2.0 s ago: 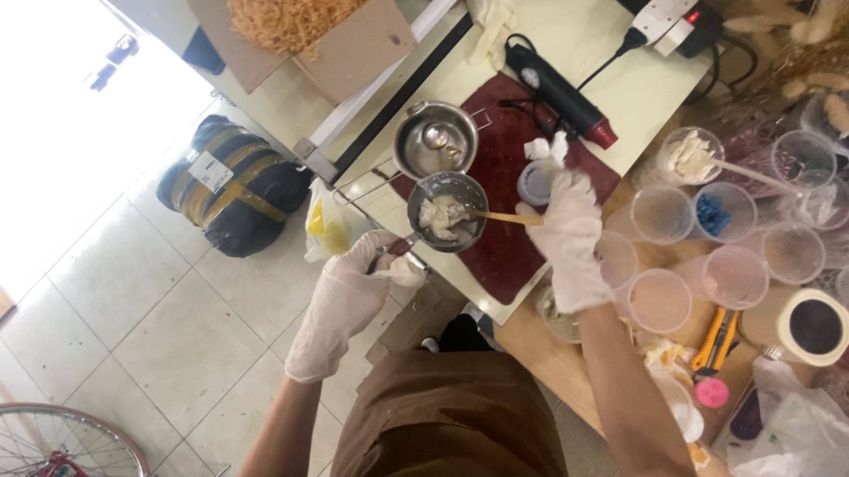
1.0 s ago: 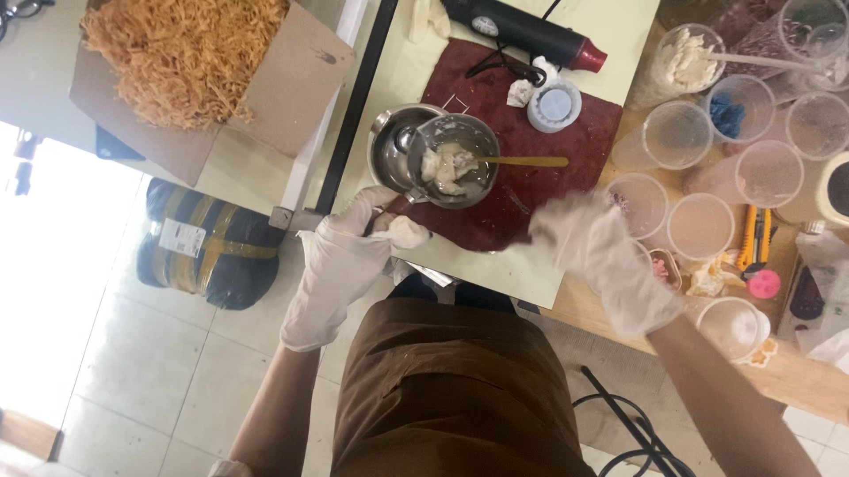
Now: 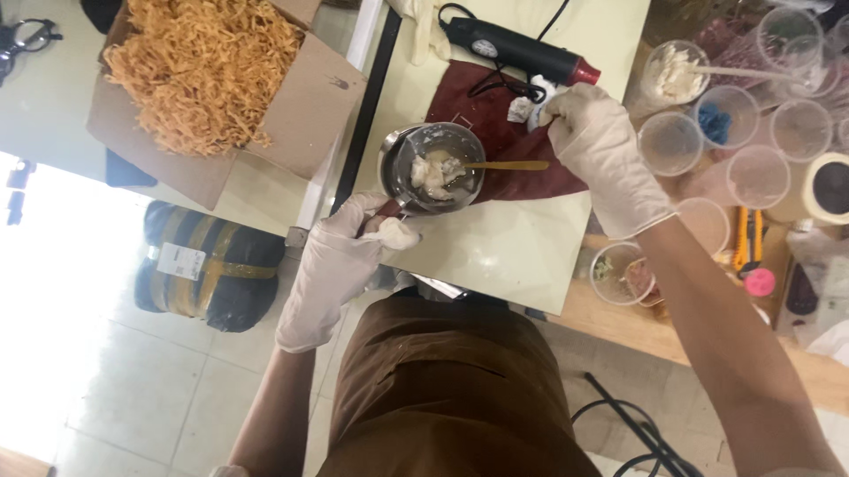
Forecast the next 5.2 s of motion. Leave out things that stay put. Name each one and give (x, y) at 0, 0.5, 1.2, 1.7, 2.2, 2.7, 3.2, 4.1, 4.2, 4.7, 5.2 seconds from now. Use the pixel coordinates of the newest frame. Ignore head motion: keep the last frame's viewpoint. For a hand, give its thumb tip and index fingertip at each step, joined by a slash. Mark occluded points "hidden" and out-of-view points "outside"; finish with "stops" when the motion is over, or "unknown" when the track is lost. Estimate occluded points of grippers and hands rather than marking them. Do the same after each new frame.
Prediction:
small saucepan with brown handle: (439, 168) (486, 184) (544, 202) (562, 196) stops
wooden stirring spoon: (504, 166) (551, 190) (593, 213) stops
piping bag with metal tip: (395, 235) (435, 245) (489, 251) (507, 141) (530, 153) (484, 168) (516, 169) (513, 177) (508, 178) (516, 187) (521, 190)
black heat gun with red nozzle: (519, 50) (519, 50) (519, 50) (519, 50) (519, 50) (493, 52) (715, 24) (668, 88) (659, 94) (664, 109) (682, 114)
dark red cloth mat: (504, 143) (526, 180) stops
left hand: (397, 230)/(403, 201) (444, 234)/(430, 212) (480, 251)/(492, 214) (485, 136)/(512, 136) (526, 155)/(540, 155) (471, 171)/(486, 160) (500, 168)/(513, 163) (504, 177)/(509, 171) (496, 196)/(504, 168) (529, 185)/(508, 182) (545, 186)/(516, 178)
right hand: (556, 129)/(543, 127) (545, 303)/(533, 296) (570, 276)/(565, 248) (586, 305)/(569, 288) (582, 75)/(574, 34) (474, 75)/(485, 45) outside (729, 11)/(706, 13) (698, 30)/(689, 29) (729, 58)/(712, 40) (772, 49)/(744, 36)

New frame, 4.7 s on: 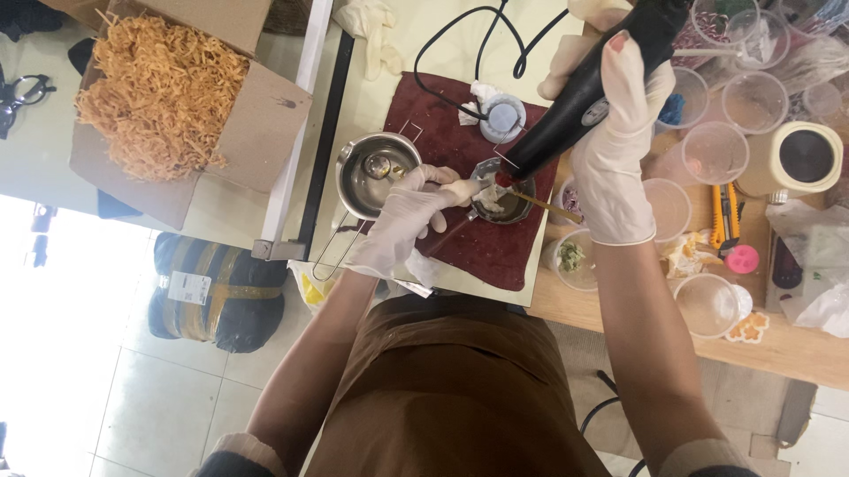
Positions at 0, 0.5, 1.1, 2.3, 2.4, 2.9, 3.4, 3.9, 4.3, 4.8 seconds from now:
piping bag with metal tip: (460, 191) (467, 193) (471, 194) (468, 197) (465, 196) (463, 198) (464, 198) (461, 198) (428, 200) (385, 195)
black heat gun with red nozzle: (581, 99) (591, 104) (592, 107) (646, 98) (641, 98) (614, 103) (597, 105) (565, 112) (540, 83) (472, 61)
left hand: (469, 188)/(457, 187) (484, 187)/(465, 182) (482, 192)/(472, 188) (469, 213)/(461, 193) (469, 207)/(458, 193) (477, 192)/(453, 199) (479, 194)/(452, 202) (460, 207)/(450, 197) (426, 213)/(414, 203) (380, 208)/(371, 205)
right hand: (620, 43)/(610, 28) (647, 31)/(627, 22) (648, 31)/(618, 42) (757, 12)/(716, 14) (744, 6)/(702, 21) (691, 19)/(649, 32) (659, 16)/(627, 27) (602, 36)/(586, 34) outside/(546, 16) outside

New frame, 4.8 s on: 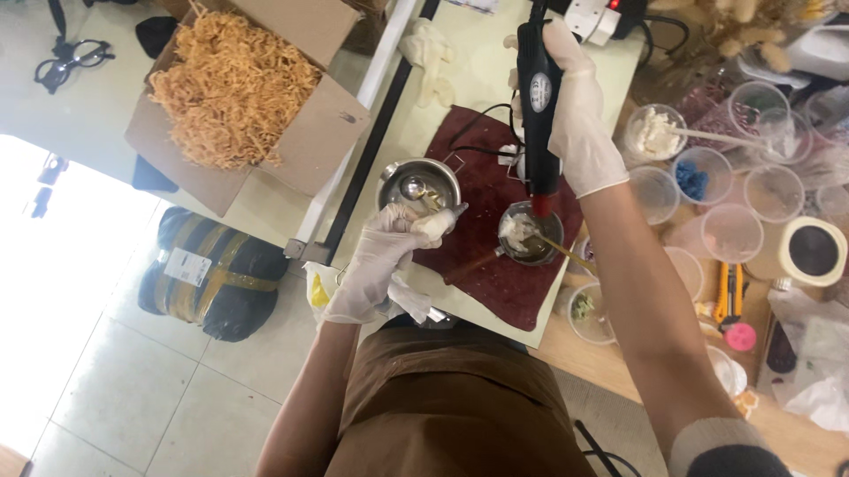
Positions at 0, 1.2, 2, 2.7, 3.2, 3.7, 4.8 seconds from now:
piping bag with metal tip: (435, 223) (519, 226) (506, 233) (491, 228) (488, 230) (491, 228) (456, 227)
black heat gun with red nozzle: (539, 113) (498, 97) stops
left hand: (428, 233)/(419, 229) (524, 237)/(509, 217) (504, 233)/(501, 248) (491, 246)/(506, 227) (489, 246)/(497, 233) (481, 233)/(487, 247) (455, 222)/(457, 245)
right hand: (562, 21)/(517, 43) (536, 205)/(526, 198) (518, 230)/(511, 214) (522, 229)/(507, 214) (507, 226)/(499, 212) (500, 226)/(492, 191) (539, 131)/(558, 112)

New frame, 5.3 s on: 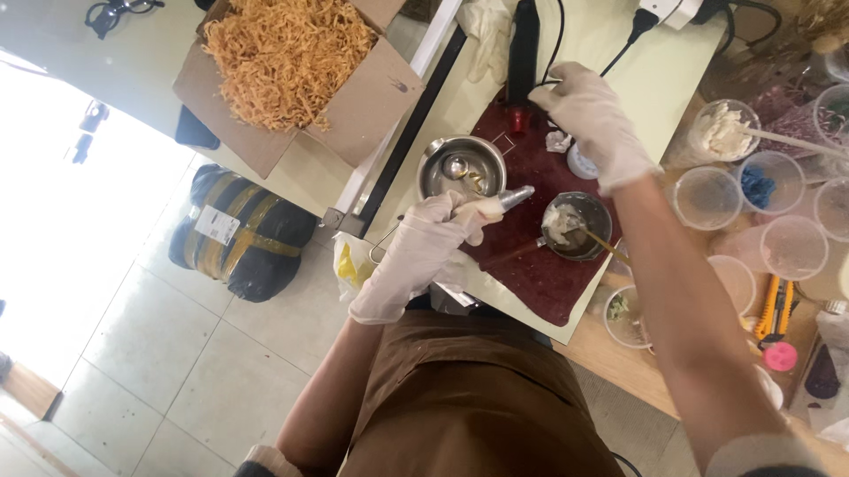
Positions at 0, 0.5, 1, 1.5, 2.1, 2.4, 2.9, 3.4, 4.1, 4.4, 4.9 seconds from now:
piping bag with metal tip: (486, 209) (545, 198) (524, 219) (514, 218) (413, 190) (413, 181) (449, 157) (490, 174) (492, 184) stops
black heat gun with red nozzle: (523, 60) (519, 70) (519, 70) (519, 70) (519, 70) (525, 72) outside (627, 45) (627, 88) (630, 99) (637, 102)
left hand: (479, 214)/(479, 226) (535, 205)/(542, 198) (523, 204)/(535, 217) (514, 194)/(530, 202) (387, 164)/(436, 155) (386, 150)/(441, 141) (437, 133)/(474, 118) (479, 145)/(506, 140) (481, 154)/(494, 162) (490, 157)/(506, 158) (492, 167)/(508, 153)
right hand: (530, 90)/(551, 67) (549, 208)/(539, 194) (546, 224)/(521, 244) (551, 197)/(523, 233) (532, 21)/(548, 34) (507, 54)/(540, 36) outside outside outside outside outside

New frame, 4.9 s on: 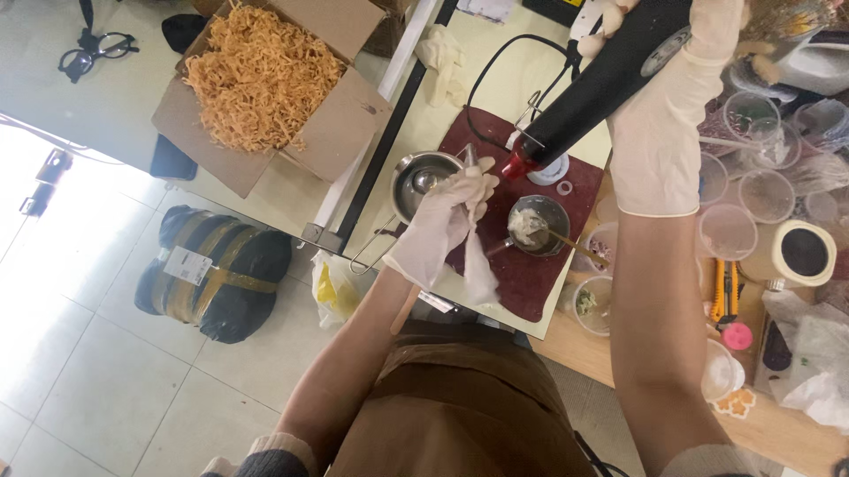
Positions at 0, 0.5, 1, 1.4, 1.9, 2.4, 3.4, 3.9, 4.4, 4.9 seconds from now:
piping bag with metal tip: (472, 192) (469, 188) (471, 194) (470, 195) (468, 190) (439, 198) (440, 157) (483, 143) (496, 190) (507, 169)
black heat gun with red nozzle: (600, 86) (607, 83) (605, 82) (617, 91) (631, 85) (591, 58) (495, 88) stops
left hand: (474, 178)/(487, 166) (465, 171)/(485, 168) (461, 179)/(490, 164) (456, 174)/(481, 164) (461, 179)/(484, 173) (434, 177)/(459, 178) (418, 144)/(449, 146) (459, 127)/(482, 120) (481, 155)/(496, 161) (485, 157)/(509, 151)
right hand: outside/(644, 15) outside/(660, 8) outside/(660, 2) outside/(679, 1) outside outside (513, 60)/(491, 75) (522, 223)/(504, 221) (557, 233)/(570, 250) (546, 237)/(558, 251)

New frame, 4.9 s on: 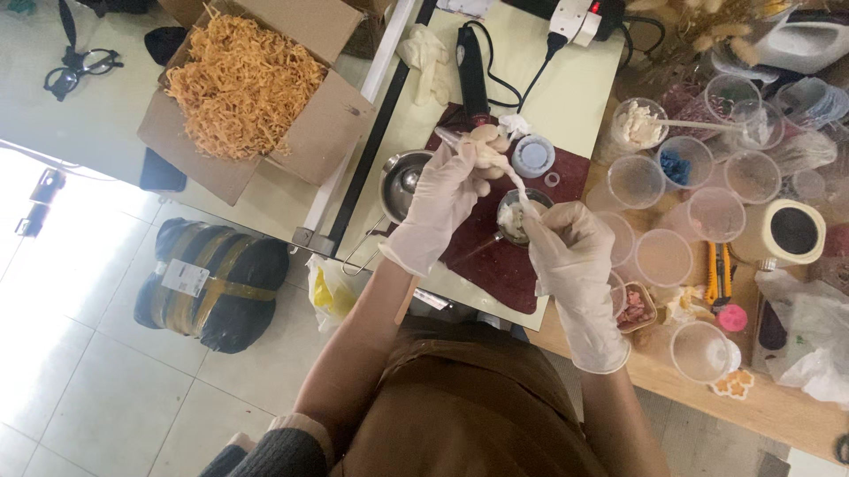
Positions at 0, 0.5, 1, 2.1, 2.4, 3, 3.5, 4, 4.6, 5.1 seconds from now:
piping bag with metal tip: (487, 156) (462, 164) (508, 172) (579, 174) (544, 181) (470, 164) (478, 158) (478, 158) (459, 150) (462, 145)
steel melting pot with wire handle: (413, 187) (413, 187) (413, 187) (430, 171) (439, 166) stops
left hand: (465, 145)/(488, 138) (461, 132)/(461, 131) (506, 138)/(504, 158) (405, 225)/(382, 222) (423, 209)/(395, 173) (456, 124)/(487, 129) (446, 132)/(478, 121) (467, 144)/(464, 120) (445, 136)/(451, 114) (441, 126)/(461, 105)
right hand: (530, 221)/(542, 234) (523, 218)/(520, 219) (498, 193)/(489, 168) (596, 186)/(577, 182) (560, 189)/(548, 193) (506, 211)/(517, 213) (521, 206)/(545, 216) (572, 202)/(578, 213) (545, 182)/(554, 190) (542, 192)/(552, 170)

